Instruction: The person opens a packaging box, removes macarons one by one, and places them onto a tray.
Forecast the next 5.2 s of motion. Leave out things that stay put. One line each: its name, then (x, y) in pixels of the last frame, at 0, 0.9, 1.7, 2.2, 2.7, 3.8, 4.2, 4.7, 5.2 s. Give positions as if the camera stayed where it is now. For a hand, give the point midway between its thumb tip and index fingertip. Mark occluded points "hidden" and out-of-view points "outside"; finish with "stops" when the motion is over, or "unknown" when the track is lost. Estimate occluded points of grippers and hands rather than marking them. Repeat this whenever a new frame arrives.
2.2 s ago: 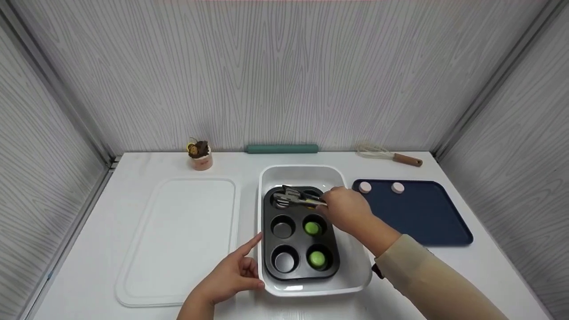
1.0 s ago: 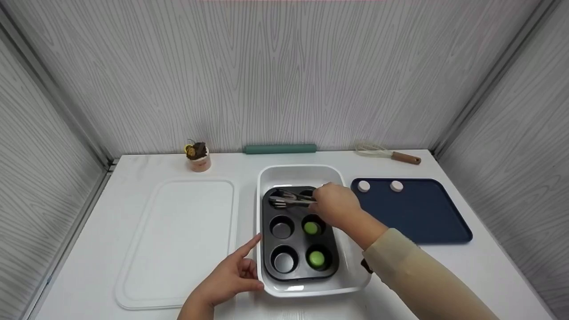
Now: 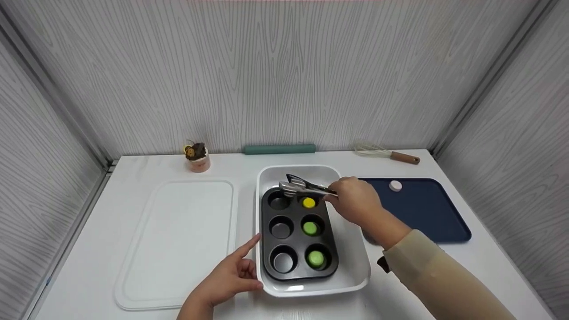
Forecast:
metal tongs: (308, 188) (369, 163) (426, 166) (442, 174) (443, 182) (440, 191) (442, 185) (429, 180) (418, 179)
pale pink macaron: (291, 187) (348, 157) (408, 159) (428, 166) (428, 176) (424, 184) stops
right hand: (323, 194) (382, 170) (439, 173) (456, 187) (457, 196) (454, 202) (453, 199) (440, 190) (429, 189)

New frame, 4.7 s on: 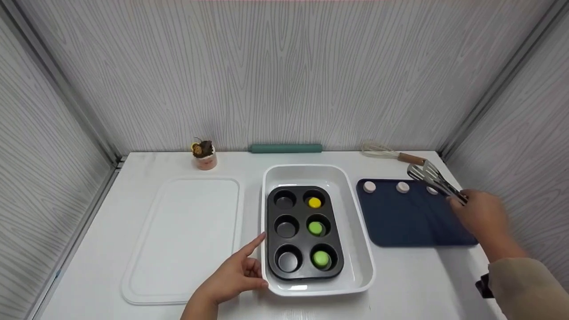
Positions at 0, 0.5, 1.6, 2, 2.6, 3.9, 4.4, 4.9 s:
metal tongs: (437, 182) (426, 180) (406, 197) (399, 211) (381, 229) (354, 259) stops
right hand: (449, 193) (438, 191) (420, 206) (413, 222) (397, 240) (373, 263) (371, 265) (369, 265)

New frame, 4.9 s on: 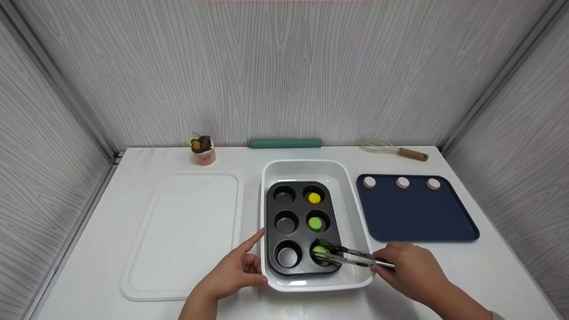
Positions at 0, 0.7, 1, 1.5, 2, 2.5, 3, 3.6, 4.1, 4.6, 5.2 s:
metal tongs: (353, 255) (354, 252) (358, 247) (366, 234) (390, 208) (408, 199) (417, 209) (414, 231) (416, 237) (417, 238) (415, 229)
green macaron: (321, 253) (323, 248) (324, 240) (329, 226) (353, 198) (372, 187) (383, 197) (381, 219) (383, 224) stops
right hand: (369, 260) (372, 258) (376, 252) (385, 242) (408, 220) (423, 210) (432, 219) (428, 240) (428, 246) (428, 246) (429, 239)

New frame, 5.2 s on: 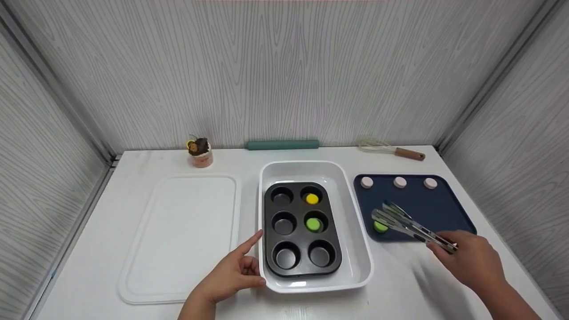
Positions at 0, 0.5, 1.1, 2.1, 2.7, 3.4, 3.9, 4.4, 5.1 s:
metal tongs: (413, 228) (401, 219) (370, 213) (345, 224) (340, 225) (340, 225) (347, 224) (364, 213) (392, 203)
green macaron: (313, 224) (313, 224) (313, 224) (313, 224) (313, 224) (314, 220) (318, 217) (332, 205) (357, 189)
right hand: (427, 238) (415, 229) (385, 222) (361, 230) (356, 229) (354, 231) (363, 231) (379, 221) (406, 215)

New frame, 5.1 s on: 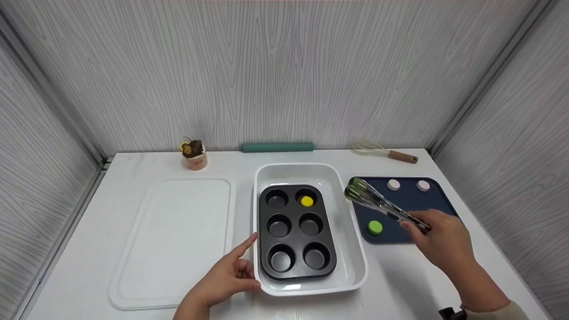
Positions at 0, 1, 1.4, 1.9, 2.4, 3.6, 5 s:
metal tongs: (386, 205) (431, 210) (439, 219) (442, 235) (441, 243) (422, 210) (334, 191)
green macaron: (352, 191) (400, 193) (410, 200) (412, 217) (411, 226) stops
right hand: (400, 217) (448, 224) (456, 231) (456, 247) (456, 254) (437, 223) (348, 197)

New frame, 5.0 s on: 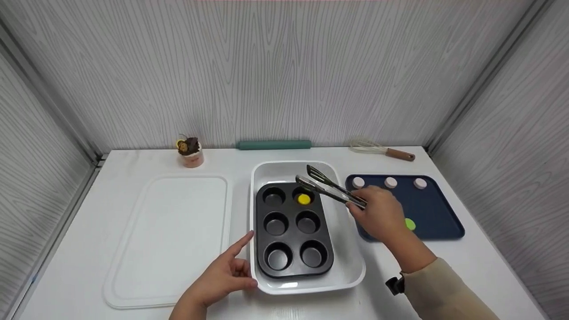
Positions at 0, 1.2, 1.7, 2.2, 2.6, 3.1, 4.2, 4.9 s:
metal tongs: (331, 188) (323, 200) (321, 200) (321, 200) (330, 196) (342, 196) (425, 195) (469, 211)
yellow macaron: (304, 199) (304, 199) (302, 198) (303, 198) (308, 194) (317, 189) (396, 181) (443, 195)
right hand: (345, 195) (334, 207) (330, 210) (332, 208) (340, 204) (355, 203) (441, 209) (483, 225)

